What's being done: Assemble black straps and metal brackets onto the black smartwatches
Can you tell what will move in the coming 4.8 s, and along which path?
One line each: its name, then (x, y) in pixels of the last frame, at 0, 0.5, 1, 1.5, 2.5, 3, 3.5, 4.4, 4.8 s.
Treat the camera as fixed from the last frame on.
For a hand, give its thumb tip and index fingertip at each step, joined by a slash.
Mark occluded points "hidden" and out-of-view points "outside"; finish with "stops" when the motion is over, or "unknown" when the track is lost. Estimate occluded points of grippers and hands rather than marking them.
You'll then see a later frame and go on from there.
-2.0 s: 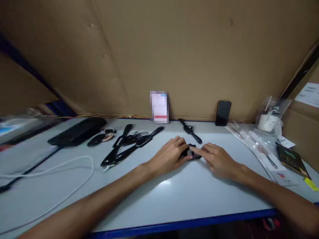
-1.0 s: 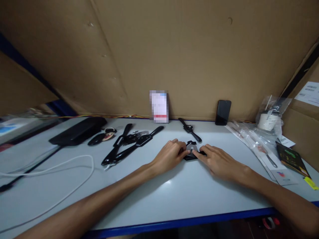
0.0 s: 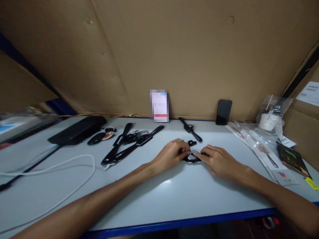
small black cap plate: (192, 143) (192, 143) (192, 143) (192, 143) (192, 143) (192, 143) (192, 143) (184, 148) (195, 159)
left hand: (190, 152)/(190, 156) (189, 153)/(192, 155) (188, 151)/(194, 154) (190, 154)/(196, 153) (191, 157)/(190, 158) (191, 158)/(189, 160) (189, 148)/(188, 153) (183, 147)/(184, 147) (193, 154)/(194, 157)
right hand: (205, 160)/(195, 156) (205, 161)/(195, 155) (206, 162)/(193, 160) (206, 161)/(193, 153) (206, 163)/(194, 161) (206, 163)/(195, 161) (205, 162)/(198, 154) (206, 149)/(203, 152) (214, 138)/(211, 141)

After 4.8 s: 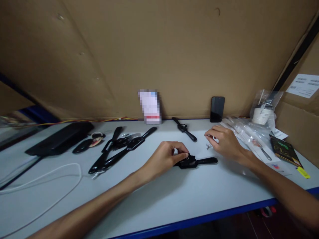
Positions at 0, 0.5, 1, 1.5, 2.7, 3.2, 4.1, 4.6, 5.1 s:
left hand: (187, 154)/(188, 157) (187, 154)/(192, 154) (182, 157)/(193, 157) (179, 159)/(196, 165) (184, 155)/(187, 157) (184, 155)/(185, 160) (186, 156)/(186, 158) (185, 155)/(184, 158) (183, 159)/(193, 156)
right hand: (208, 136)/(205, 139) (213, 141)/(208, 142) (212, 146)/(208, 146) (211, 147)/(207, 146) (204, 163)/(203, 161) stops

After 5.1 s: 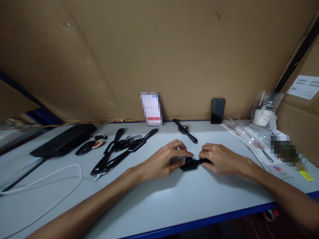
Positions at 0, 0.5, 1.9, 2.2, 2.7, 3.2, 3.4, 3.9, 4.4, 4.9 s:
small silver thumb screw: hidden (209, 148) (194, 154) (199, 149) hidden hidden hidden hidden hidden (195, 155)
left hand: (184, 160)/(194, 158) (181, 153)/(188, 154) (189, 157)/(187, 161) (189, 158)/(187, 162) (187, 159)/(185, 162) (187, 158)/(185, 161) (189, 159)/(185, 161) (188, 161)/(186, 161) (187, 159)/(184, 163) (186, 162)/(184, 163)
right hand: (204, 163)/(202, 164) (214, 142)/(211, 140) (195, 151)/(192, 154) (199, 148)/(199, 153) (200, 151)/(200, 157) (197, 152)/(196, 157) (195, 155)/(195, 159) (196, 155)/(195, 159) (196, 155)/(196, 159) (196, 150)/(195, 155)

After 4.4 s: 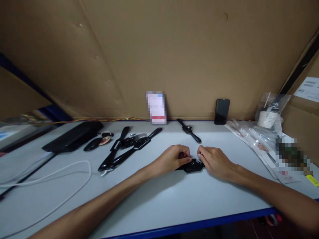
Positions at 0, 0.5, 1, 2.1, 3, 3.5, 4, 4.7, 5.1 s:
small silver thumb screw: hidden (199, 155) (197, 160) hidden hidden (196, 160) stops
left hand: (191, 159)/(189, 163) (190, 162)/(188, 162) (190, 160)/(189, 162) (193, 171)/(189, 163) stops
right hand: (200, 155)/(200, 159) (200, 150)/(199, 155) (197, 154)/(196, 160) (192, 156)/(191, 162) (195, 156)/(198, 160) (194, 152)/(195, 161) (192, 158)/(196, 166) (195, 157)/(194, 162) (195, 158)/(195, 165)

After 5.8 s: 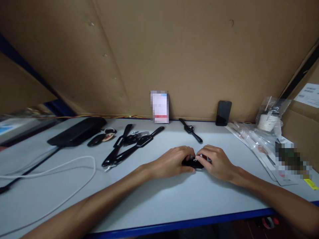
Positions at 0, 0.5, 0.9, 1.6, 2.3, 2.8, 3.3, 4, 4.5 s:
right hand: (196, 156)/(195, 159) (196, 157)/(197, 162) (196, 156)/(197, 162) (196, 162)/(192, 164) (198, 157)/(198, 161) (200, 161)/(194, 161) (198, 160)/(196, 158) (200, 159)/(204, 162) (201, 160)/(205, 166)

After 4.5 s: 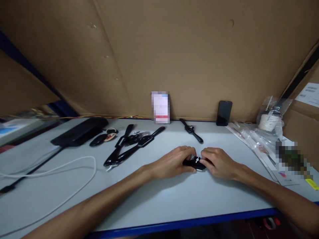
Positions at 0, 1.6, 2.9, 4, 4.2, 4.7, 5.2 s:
black two-handled spokeshave body: (197, 164) (228, 151) (204, 137) stops
black two-handled spokeshave body: (145, 141) (145, 141) (202, 163) (205, 164) (208, 158) (194, 156) (193, 163)
small silver thumb screw: (197, 159) hidden (204, 133) (204, 133) (204, 133) (204, 133) hidden
slotted silver metal blade: hidden hidden (142, 135) (147, 132) (157, 134) (170, 139) (180, 148)
small black cap plate: hidden hidden (136, 139) hidden hidden (160, 146) (173, 150)
small silver thumb screw: hidden hidden hidden (164, 137) (165, 136) (174, 143) (188, 153)
left hand: (196, 170)/(191, 163) (162, 139)/(162, 140) (140, 152)/(125, 162) (157, 139)/(153, 131) (165, 142)/(163, 131) (183, 161)/(189, 146) (184, 150)/(188, 140)
right hand: (202, 160)/(205, 166) (220, 147)/(222, 146) (197, 163)/(193, 152) (199, 163)/(193, 154) (204, 161)/(192, 155) (208, 161)/(192, 155) (195, 155)/(188, 146)

